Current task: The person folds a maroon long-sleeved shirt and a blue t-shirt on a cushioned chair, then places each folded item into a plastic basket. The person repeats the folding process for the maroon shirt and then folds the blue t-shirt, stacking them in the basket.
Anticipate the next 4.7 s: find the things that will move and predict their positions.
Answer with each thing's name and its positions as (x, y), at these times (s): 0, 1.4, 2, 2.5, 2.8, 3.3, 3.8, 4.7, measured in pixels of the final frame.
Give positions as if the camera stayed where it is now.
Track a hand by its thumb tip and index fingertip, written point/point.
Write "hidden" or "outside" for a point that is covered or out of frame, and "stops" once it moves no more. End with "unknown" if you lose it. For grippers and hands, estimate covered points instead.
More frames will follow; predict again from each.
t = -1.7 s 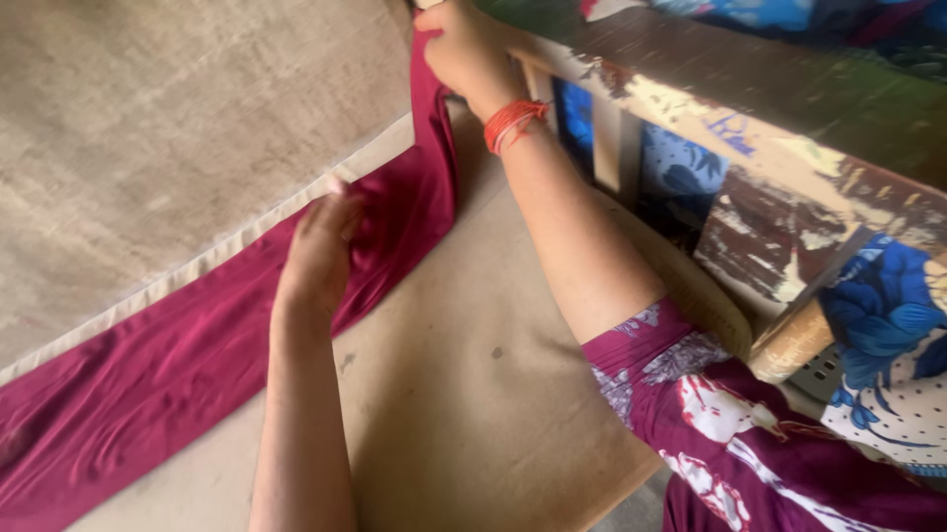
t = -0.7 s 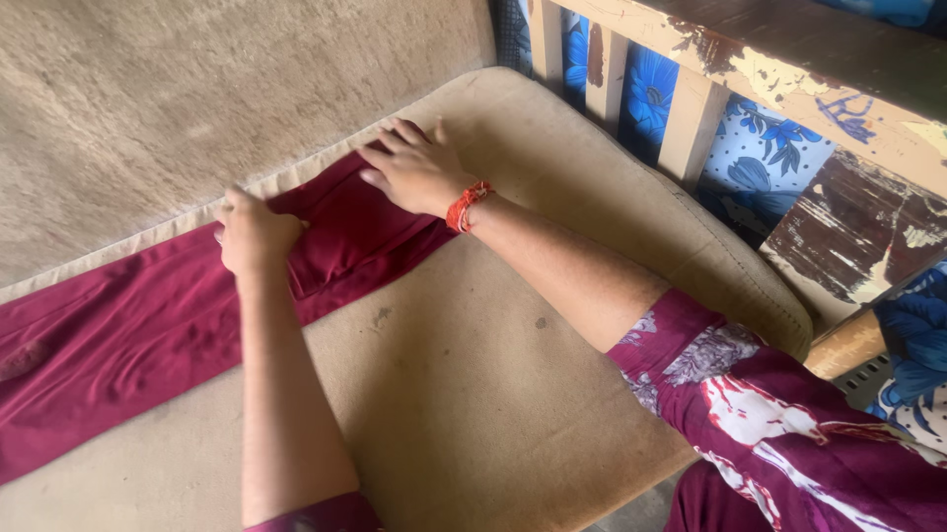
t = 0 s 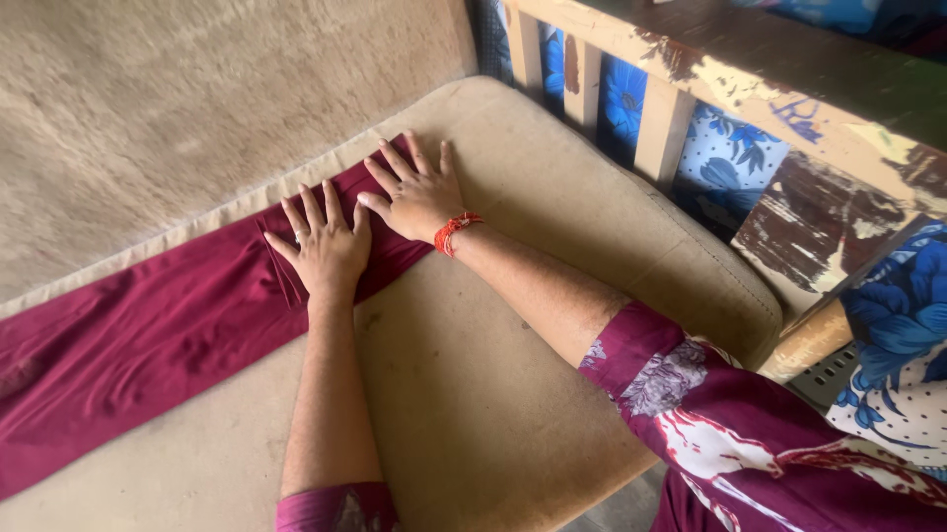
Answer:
maroon trousers with a button: (207, 303) (222, 321) (171, 343) (192, 343) (192, 343) (208, 330) (246, 329) (247, 334)
left hand: (361, 204)/(323, 180) (317, 171)/(370, 178) (275, 288)/(216, 273) (321, 253)/(289, 228) (320, 257)/(277, 234) (315, 257)/(292, 227) (296, 198)/(366, 185) (288, 265)/(256, 236)
right hand: (363, 200)/(369, 160) (337, 89)/(337, 102) (295, 237)/(294, 190) (329, 243)/(324, 208) (355, 240)/(380, 159) (367, 175)/(386, 152) (321, 105)/(323, 99) (296, 272)/(288, 233)

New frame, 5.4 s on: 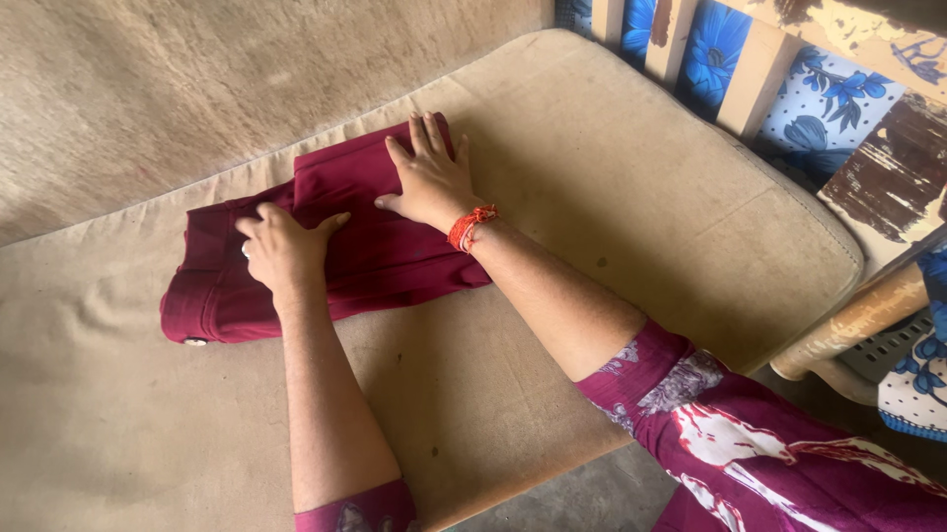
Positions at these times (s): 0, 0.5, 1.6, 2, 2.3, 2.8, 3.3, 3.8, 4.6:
maroon trousers with a button: (337, 248) (337, 248) (343, 197) (339, 257) (381, 233) (381, 233) (386, 238) (263, 125) (379, 265)
left hand: (349, 222)/(272, 222) (344, 212)/(288, 222) (229, 258)/(199, 289) (261, 193)/(252, 183) (290, 147)/(298, 161) (410, 231)/(356, 172) (327, 227)/(287, 227) (219, 156)/(203, 109) (305, 241)/(320, 245)
right hand: (380, 207)/(391, 137) (366, 193)/(376, 118) (288, 291)/(291, 244) (321, 199)/(312, 181) (394, 90)/(379, 70) (360, 187)/(359, 151) (395, 172)/(440, 139) (380, 108)/(372, 62) (407, 183)/(460, 166)

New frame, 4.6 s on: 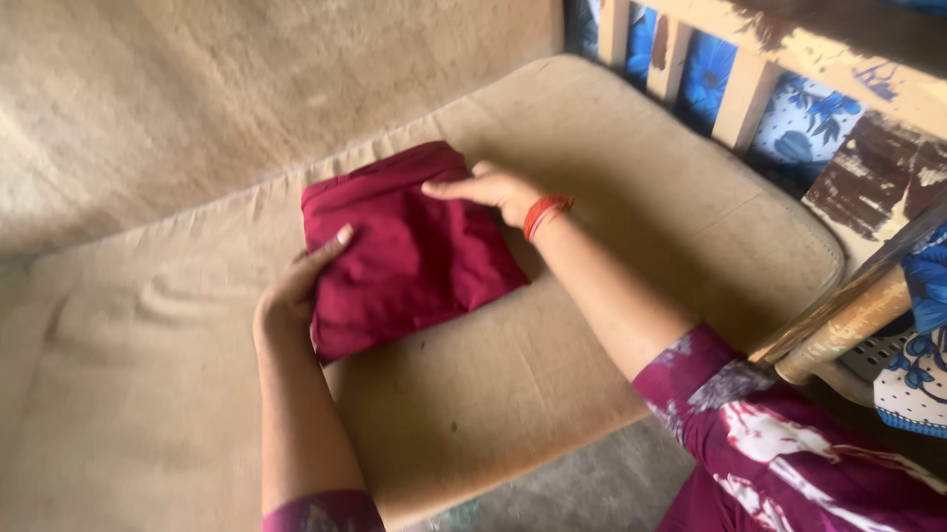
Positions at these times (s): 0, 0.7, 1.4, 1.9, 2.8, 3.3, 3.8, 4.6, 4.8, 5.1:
maroon trousers with a button: (407, 251) (418, 225) (596, 161) outside outside outside outside outside stops
left hand: (342, 234)/(353, 241) (342, 231)/(361, 221) (455, 145)/(486, 133) outside outside outside outside outside outside outside
right hand: (430, 184)/(476, 172) (474, 141)/(433, 153) (701, 45)/(644, 53) outside unknown

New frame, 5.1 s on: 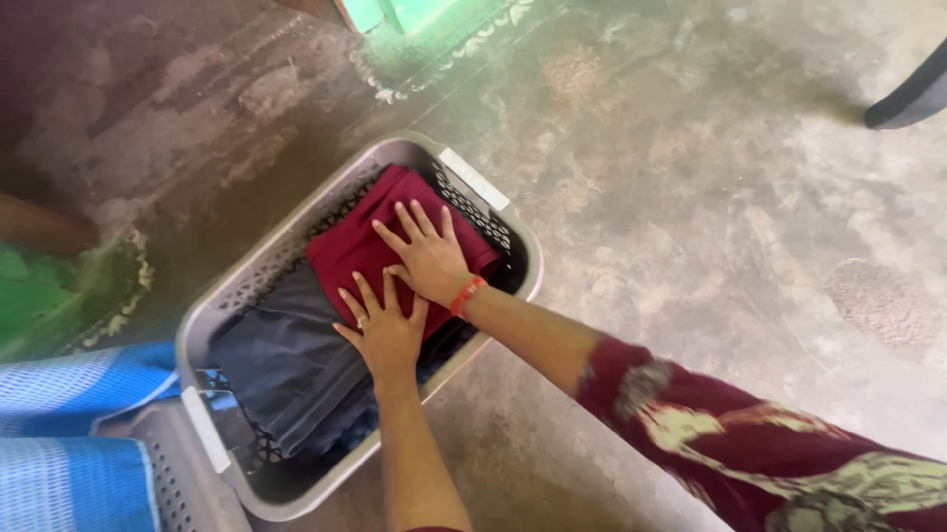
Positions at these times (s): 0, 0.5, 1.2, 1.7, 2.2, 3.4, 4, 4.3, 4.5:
left hand: (423, 300)/(384, 274) (452, 317)/(382, 272) (444, 357)/(370, 296) (434, 352)/(388, 324) (228, 406)/(152, 380) outside outside outside outside
right hand: (390, 273)/(377, 224) (394, 287)/(387, 248) (400, 290)/(392, 250) (407, 299)/(398, 261) (259, 334)/(262, 300) outside outside outside outside

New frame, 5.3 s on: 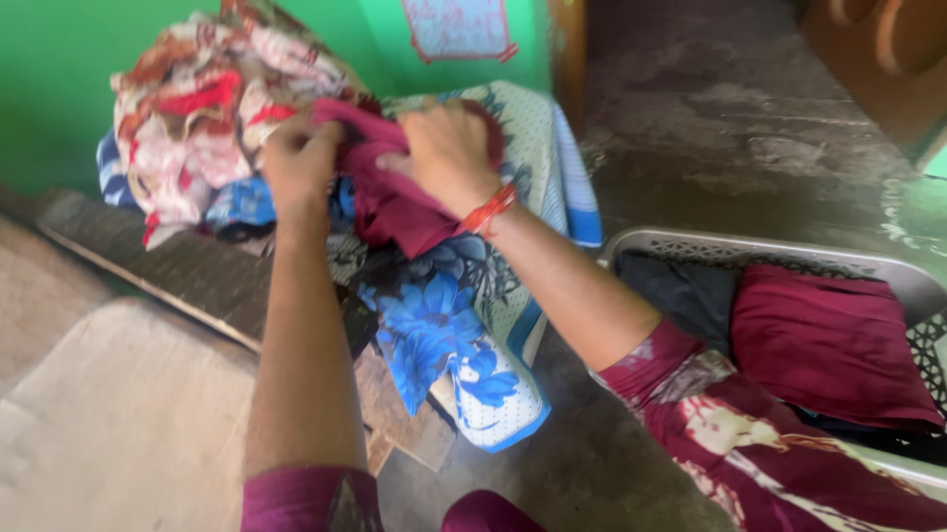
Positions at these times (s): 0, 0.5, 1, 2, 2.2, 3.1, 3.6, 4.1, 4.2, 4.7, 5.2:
maroon long-sleeved shirt: (397, 185) (366, 120) (335, 129) outside outside outside outside outside outside outside outside
left hand: (330, 127)/(330, 139) (304, 95)/(241, 88) (258, 87)/(257, 86) outside outside outside outside outside outside outside outside
right hand: (384, 167)/(403, 129) (351, 42)/(353, 21) (347, 150)/(368, 55) outside outside outside outside outside outside outside outside

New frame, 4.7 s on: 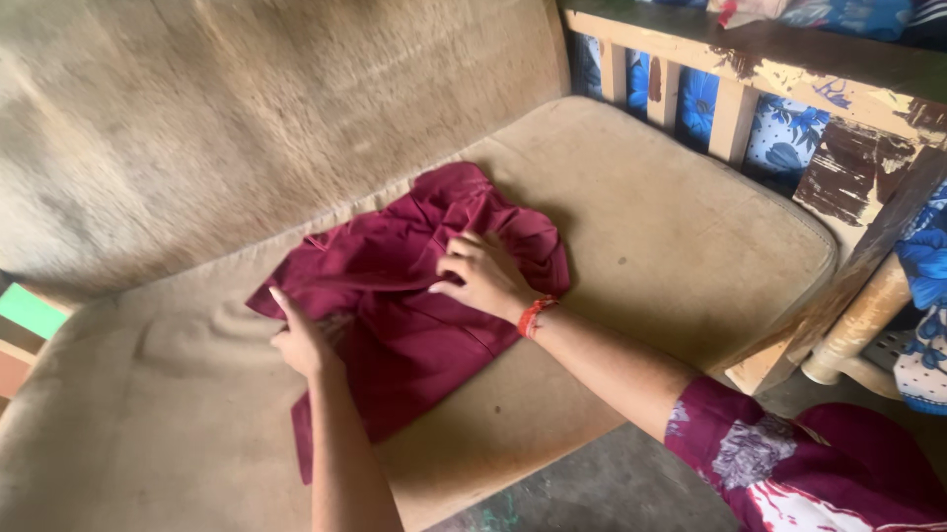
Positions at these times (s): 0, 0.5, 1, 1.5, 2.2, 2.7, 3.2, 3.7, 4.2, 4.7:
maroon long-sleeved shirt: (402, 296) (412, 274) (428, 268) (431, 273) (418, 279) (425, 237) (430, 211) (302, 183) (165, 203) (260, 324)
left hand: (286, 291)/(295, 322) (312, 288)/(283, 332) (277, 295)/(275, 284) (316, 285)/(274, 297) (387, 267)/(366, 292) (375, 260)/(350, 219) (282, 298)/(283, 283) (155, 220)/(130, 209) (8, 314)/outside (179, 376)/(141, 387)
right hand: (432, 293)/(445, 279) (416, 296)/(415, 265) (432, 245)/(432, 247) (501, 172)/(566, 124) (440, 197)/(441, 197) (414, 243)/(405, 226) (487, 181)/(479, 158) (379, 85)/(354, 97) (337, 130)/(311, 124) (327, 323)/(302, 286)

